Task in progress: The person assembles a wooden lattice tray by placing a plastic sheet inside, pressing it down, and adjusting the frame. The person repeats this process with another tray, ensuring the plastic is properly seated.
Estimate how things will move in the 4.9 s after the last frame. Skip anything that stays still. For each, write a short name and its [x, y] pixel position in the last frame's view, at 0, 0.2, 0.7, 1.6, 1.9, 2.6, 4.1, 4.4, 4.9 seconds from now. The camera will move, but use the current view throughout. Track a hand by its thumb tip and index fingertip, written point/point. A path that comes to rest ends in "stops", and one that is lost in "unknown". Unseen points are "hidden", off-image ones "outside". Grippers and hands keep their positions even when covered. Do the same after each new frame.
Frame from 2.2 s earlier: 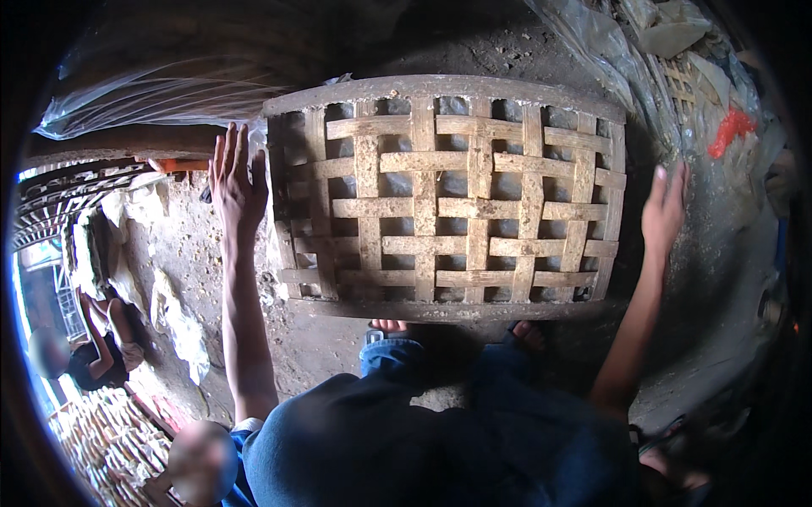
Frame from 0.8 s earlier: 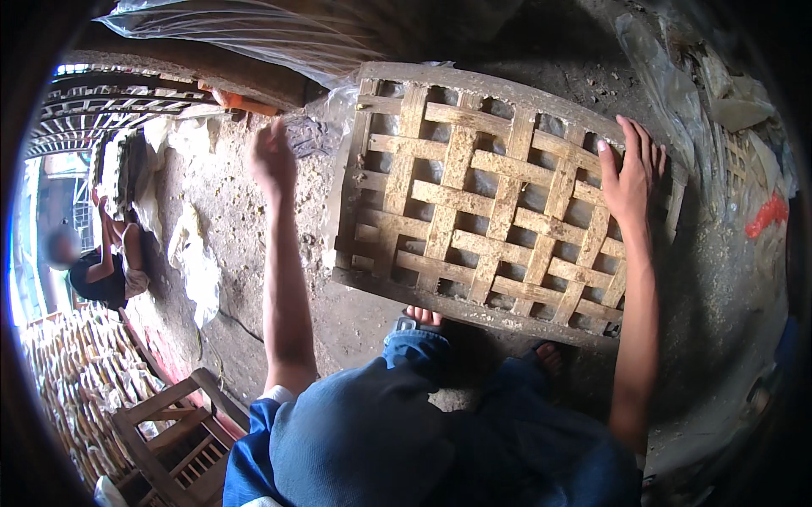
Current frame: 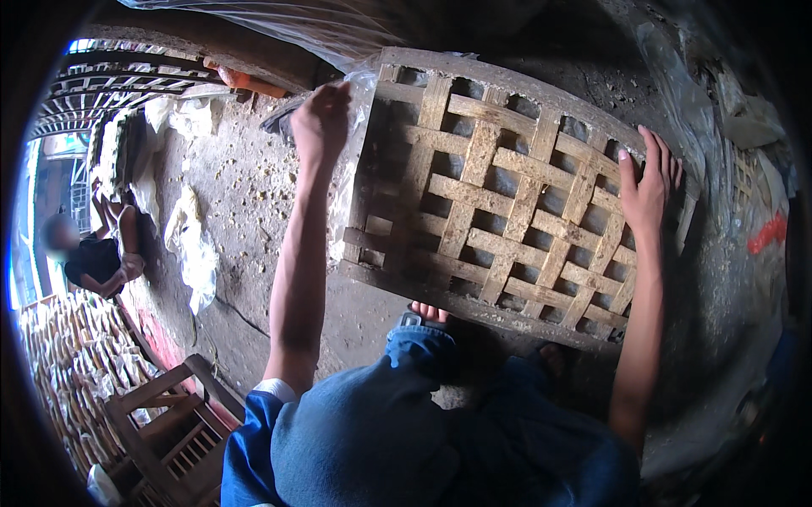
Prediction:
left hand: [347, 84]/[346, 93] [310, 121]/[292, 120] [455, 85]/[416, 76] [446, 71]/[439, 68] [366, 53]/[360, 52] [334, 147]/[321, 146] [304, 173]/[298, 181] [369, 186]/[347, 186] [326, 172]/[337, 189]

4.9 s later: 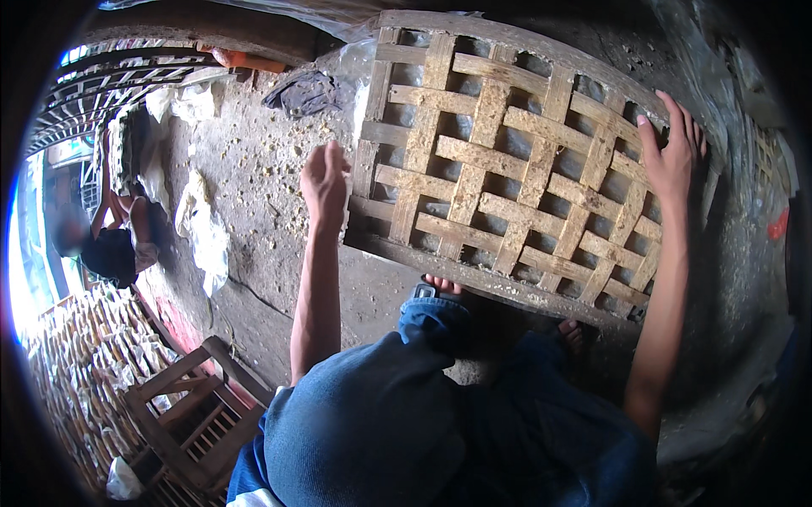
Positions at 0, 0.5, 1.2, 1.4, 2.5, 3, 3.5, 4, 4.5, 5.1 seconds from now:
woven bamboo lattice tray: [525, 165] [522, 164] [527, 167] [524, 168] [525, 170] [526, 170] [523, 169] [523, 170] [521, 170] [532, 183]
left hand: [332, 142]/[344, 159] [366, 158]/[358, 165] [417, 150]/[412, 129] [414, 150]/[415, 131] [408, 143]/[409, 126] [408, 146]/[403, 137] [294, 141]/[292, 128] [295, 167]/[299, 165] [309, 162]/[301, 149] [473, 262]/[487, 236]
right hand: [645, 118]/[661, 92] [645, 117]/[661, 92] [643, 115]/[659, 91] [642, 114]/[659, 89] [649, 114]/[663, 90] [650, 115]/[663, 91] [651, 117]/[663, 93] [651, 116]/[664, 93] [654, 119]/[668, 95] [497, 269]/[512, 215]

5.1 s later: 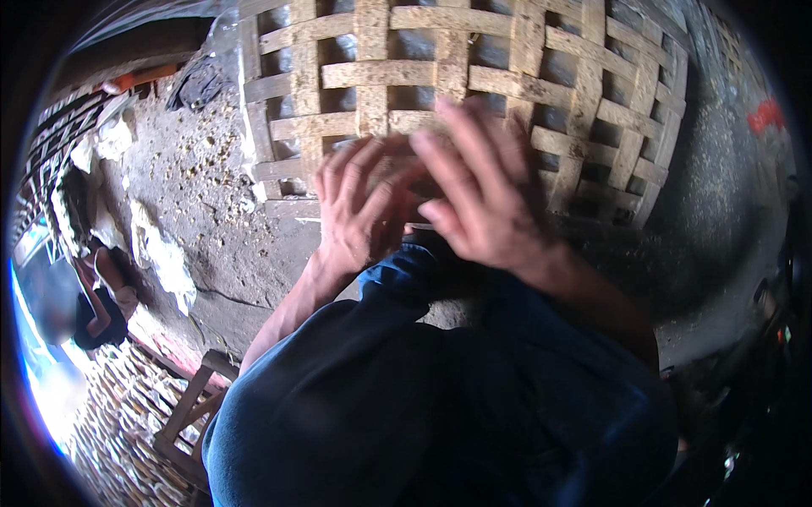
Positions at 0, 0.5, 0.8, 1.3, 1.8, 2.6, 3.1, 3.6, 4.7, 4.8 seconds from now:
woven bamboo lattice tray: [450, 86] [480, 101] [486, 105] [485, 102] [474, 98] [472, 101] stops
left hand: [409, 195]/[415, 161] [380, 160]/[377, 121] [421, 159]/[427, 118] [461, 161]/[478, 122] [540, 208]/[566, 169] [457, 168]/[461, 107] [358, 181]/[374, 155] [423, 225]/[458, 207] [402, 201]/[436, 199] [388, 199]/[423, 194]
right hand: [433, 196]/[430, 128] [568, 183]/[607, 142] [658, 199]/[702, 194] [645, 200]/[682, 186] [601, 159]/[645, 129] [527, 170]/[554, 120] [570, 212]/[567, 187] [529, 194]/[512, 178] stops

